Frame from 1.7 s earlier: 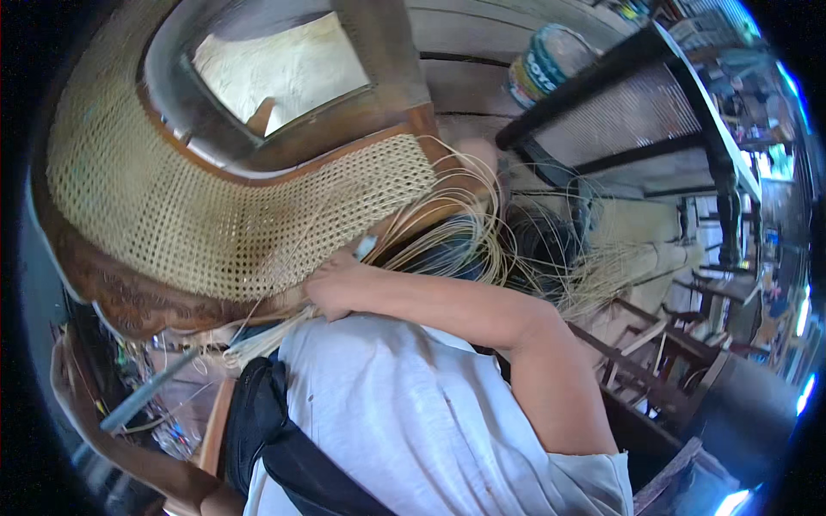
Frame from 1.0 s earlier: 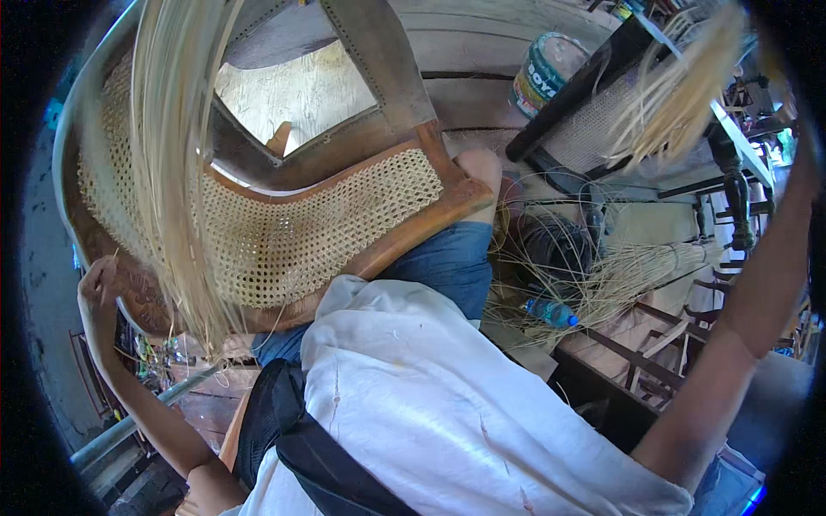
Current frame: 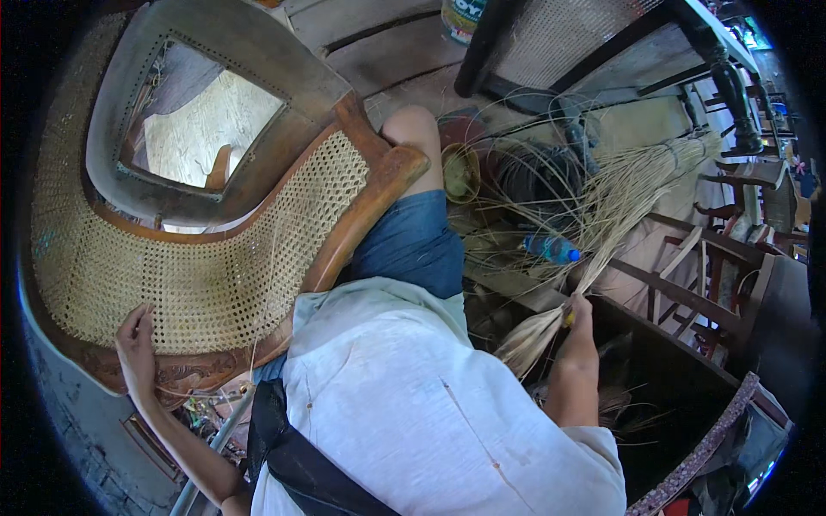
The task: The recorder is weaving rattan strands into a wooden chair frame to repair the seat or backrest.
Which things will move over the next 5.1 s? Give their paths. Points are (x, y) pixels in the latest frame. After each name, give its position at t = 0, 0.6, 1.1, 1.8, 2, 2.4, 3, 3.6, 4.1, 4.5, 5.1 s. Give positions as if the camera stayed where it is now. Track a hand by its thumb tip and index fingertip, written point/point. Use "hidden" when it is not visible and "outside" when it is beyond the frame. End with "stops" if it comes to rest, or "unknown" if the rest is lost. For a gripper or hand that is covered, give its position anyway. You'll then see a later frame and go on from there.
bundle of rattan strands: (613, 232) (560, 173) stops
small metal knife: hidden (441, 233) (416, 197) (288, 271) (278, 290) (302, 194) (286, 192) (276, 193) (287, 188) (285, 178) (307, 140)
yellow-handled pliers: (569, 319) (518, 307) (422, 283) stops
long rattan strand: (268, 277) (268, 277) (268, 277) (257, 244) (255, 235) (250, 219) (295, 185) (296, 178) (303, 179) (294, 180) (324, 171)
short rattan strand: (150, 310) (233, 306) (245, 380) (298, 463) hidden hidden hidden hidden hidden hidden hidden
left hand: (148, 308)/(150, 303) (235, 319)/(237, 307) (260, 321)/(262, 314) (274, 450)/(274, 450) (220, 425)/(221, 421) (234, 215)/(234, 214) (281, 193)/(285, 188) (284, 190)/(292, 188) (284, 187)/(289, 184) (282, 193)/(288, 191) (293, 181)/(301, 176)
right hand: (577, 293)/(572, 298) (449, 258)/(448, 236) (390, 208)/(389, 205) (288, 280)/(298, 276) (282, 288)/(282, 281) (305, 198)/(296, 188) (289, 192)/(297, 190) (278, 194)/(289, 187) (287, 187)/(297, 184) (287, 186)/(292, 176) (311, 169)/(313, 162)

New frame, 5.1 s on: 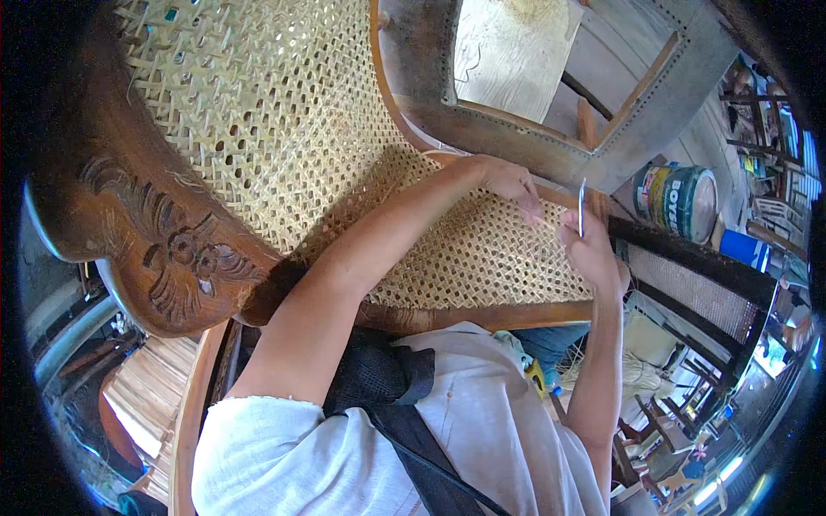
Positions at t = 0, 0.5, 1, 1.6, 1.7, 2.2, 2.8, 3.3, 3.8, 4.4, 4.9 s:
small metal knife: (581, 210) (516, 214) (510, 209) (518, 188) (511, 183) (561, 224) (552, 217) (569, 226) (571, 221) (519, 225) (520, 215)
long rattan strand: (545, 222) (512, 194) (506, 191) (506, 183) (500, 187) (525, 221) (515, 217) (523, 226) (526, 223) (508, 198) (507, 189)
left hand: (529, 203)/(530, 203) (512, 186)/(508, 186) (505, 180)/(503, 180) (500, 190)/(503, 189) (496, 190)/(501, 188) (498, 194)/(505, 191) (487, 196)/(500, 197) (509, 202)/(509, 199) (537, 219)/(528, 218) (512, 194)/(504, 188) (506, 183)/(500, 186)
right hand: (560, 229)/(561, 221) (526, 223)/(532, 227) (514, 214)/(523, 216) (514, 206)/(524, 203) (508, 204)/(518, 200) (546, 249)/(550, 244) (545, 244)/(549, 239) (551, 247)/(556, 246) (554, 239)/(561, 235) (531, 232)/(531, 231) (524, 227)/(532, 223)

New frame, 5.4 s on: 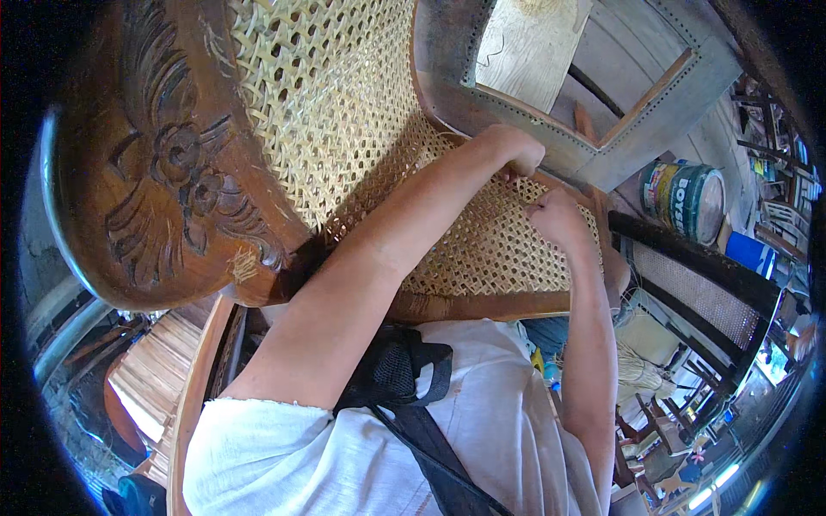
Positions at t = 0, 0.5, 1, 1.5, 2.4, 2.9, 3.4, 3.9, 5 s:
small metal knife: (528, 209) (535, 202) (541, 180) (576, 215) (589, 265) (635, 282) (543, 221) (539, 218) (612, 271)
long rattan strand: (527, 181) (529, 179) (525, 182) (537, 217) (517, 195) (504, 154) (530, 189) (535, 194) (558, 248)
left hand: (518, 177)/(512, 177) (513, 181)/(511, 178) (517, 179)/(518, 177) (507, 185)/(513, 181) (489, 152)/(481, 139) (594, 264)/(587, 259) (533, 182)/(531, 176) (532, 187)/(530, 181) (522, 201)/(526, 192)
right hand: (532, 213)/(538, 214) (545, 203)/(539, 194) (531, 198)/(540, 203) (560, 238)/(563, 232) (574, 268)/(571, 272) (622, 274)/(610, 275) (554, 227)/(555, 227) (543, 224)/(546, 225) (591, 294)/(600, 291)

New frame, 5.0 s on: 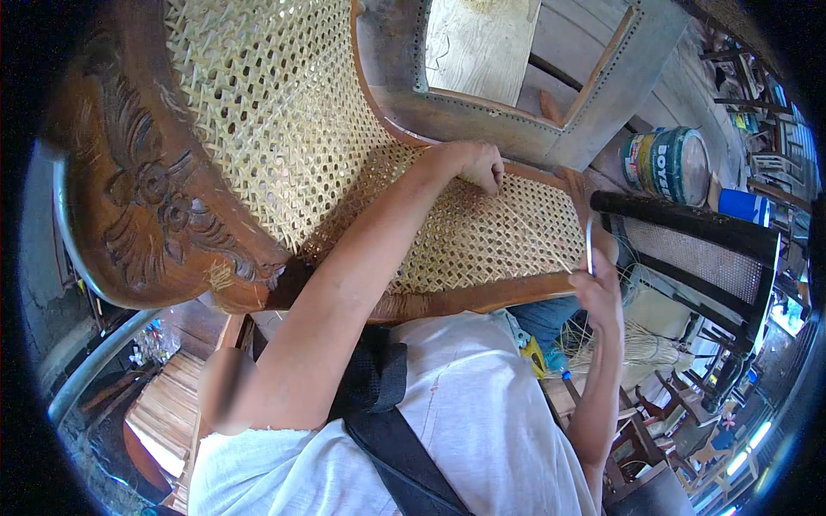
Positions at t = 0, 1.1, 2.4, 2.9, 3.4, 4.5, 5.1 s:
small metal knife: (590, 246) (531, 221) (521, 188) (610, 240) (529, 235) (548, 222) (589, 243)
long rattan strand: (532, 233) (507, 190) (503, 186) (541, 233) (507, 202) (507, 197) (534, 235)
left hand: (490, 195)/(494, 185) (510, 182)/(506, 177) (496, 199)/(497, 189) (497, 204)/(510, 201) (514, 190)/(509, 186) (506, 196)/(505, 193) (515, 216)/(520, 211)
right hand: (573, 273)/(581, 269) (541, 220)/(543, 219) (518, 211)/(527, 211) (586, 258)/(599, 257) (544, 238)/(546, 237) (538, 228)/(554, 234) (573, 269)/(580, 268)

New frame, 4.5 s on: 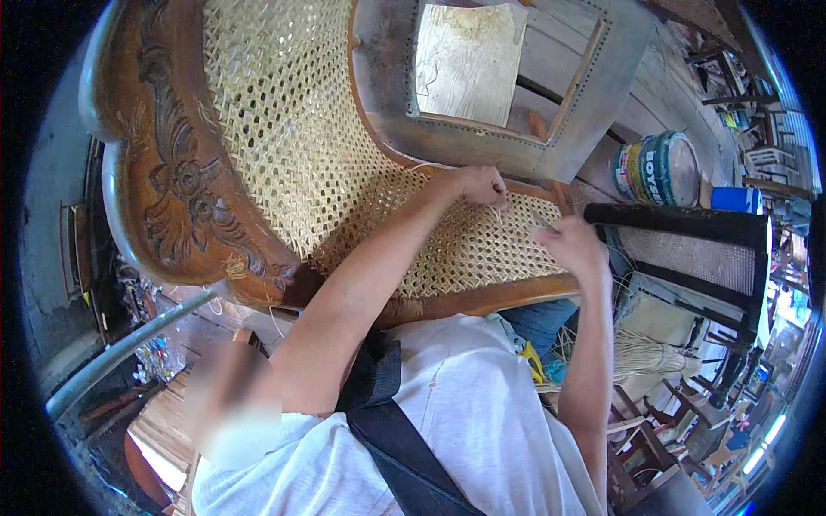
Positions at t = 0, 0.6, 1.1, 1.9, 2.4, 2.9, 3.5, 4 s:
small metal knife: (537, 231) (577, 248) (526, 251) (525, 252) (513, 227) (571, 231) (524, 251) (545, 259)
long rattan strand: (499, 213) (524, 245) (431, 171) (427, 168) (433, 179) (435, 174) (427, 171) (420, 168)
left hand: (498, 211)/(498, 209) (506, 228)/(511, 224) (503, 208)/(503, 210) (506, 216)/(505, 218) (494, 232)/(499, 227) (535, 227)/(536, 227) (511, 221)/(509, 223) (516, 226)/(515, 225)
right hand: (527, 237)/(543, 242) (563, 273)/(569, 272) (539, 254)/(541, 249) (536, 255)/(545, 256) (521, 249)/(524, 242) (564, 246)/(570, 244) (533, 259)/(537, 254) (545, 264)/(554, 266)

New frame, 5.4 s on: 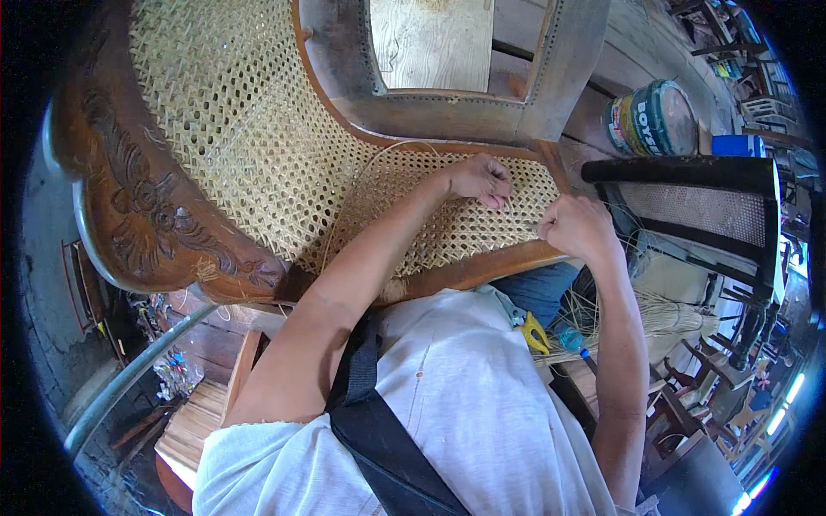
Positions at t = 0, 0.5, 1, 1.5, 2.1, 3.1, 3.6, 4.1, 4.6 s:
small metal knife: (539, 227) (527, 227) (521, 194) (564, 201) (541, 233) (563, 225) (569, 218) (583, 233) (533, 207)
left hand: (513, 193)/(506, 197) (513, 206)/(511, 206) (509, 210)/(514, 206) (544, 204)/(545, 207) (535, 198)/(532, 203) (522, 215)/(523, 214) (523, 210)/(524, 206) (601, 203)/(608, 218) (552, 222)/(537, 224)
right hand: (552, 227)/(549, 227) (538, 227)/(540, 224) (523, 218)/(534, 212) (565, 219)/(573, 211) (554, 238)/(552, 234) (561, 240)/(570, 243) (562, 239)/(563, 233) (585, 261)/(591, 242) (520, 338)/(522, 308)

